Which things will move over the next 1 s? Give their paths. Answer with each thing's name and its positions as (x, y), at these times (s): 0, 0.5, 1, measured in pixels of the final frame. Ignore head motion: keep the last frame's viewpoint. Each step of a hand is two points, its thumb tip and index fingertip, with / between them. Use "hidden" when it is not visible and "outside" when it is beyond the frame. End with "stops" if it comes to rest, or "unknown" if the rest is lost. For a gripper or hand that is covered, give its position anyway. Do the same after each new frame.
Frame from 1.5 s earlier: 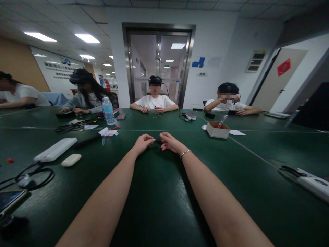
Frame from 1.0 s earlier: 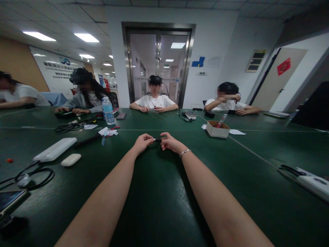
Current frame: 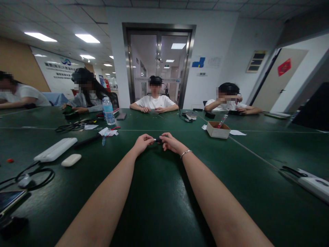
right hand: (159, 139)/(162, 136) (160, 140)/(161, 136) (158, 146)/(158, 141)

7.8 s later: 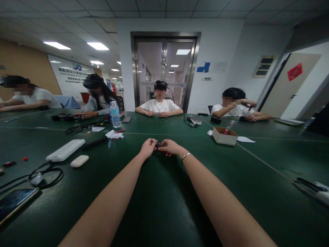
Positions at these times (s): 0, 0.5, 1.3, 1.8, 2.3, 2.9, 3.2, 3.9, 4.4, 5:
right hand: (157, 150)/(160, 148) (162, 147)/(162, 145) (164, 145)/(166, 144) (164, 147)/(165, 144) stops

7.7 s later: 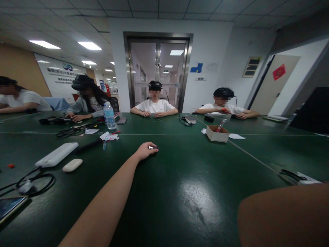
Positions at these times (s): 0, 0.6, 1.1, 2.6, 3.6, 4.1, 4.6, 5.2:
left hand: (158, 151)/(157, 147) (158, 150)/(157, 147) (155, 145)/(156, 143) (154, 143)/(154, 140) (154, 143)/(156, 143) stops

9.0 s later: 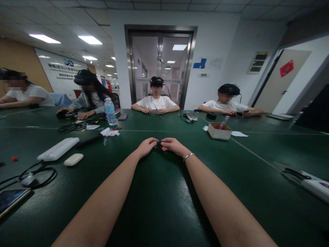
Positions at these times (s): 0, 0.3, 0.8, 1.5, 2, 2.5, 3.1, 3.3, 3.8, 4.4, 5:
right hand: (161, 144)/(160, 142) (161, 141)/(161, 144) (160, 141)/(161, 139) (162, 140)/(163, 137) stops

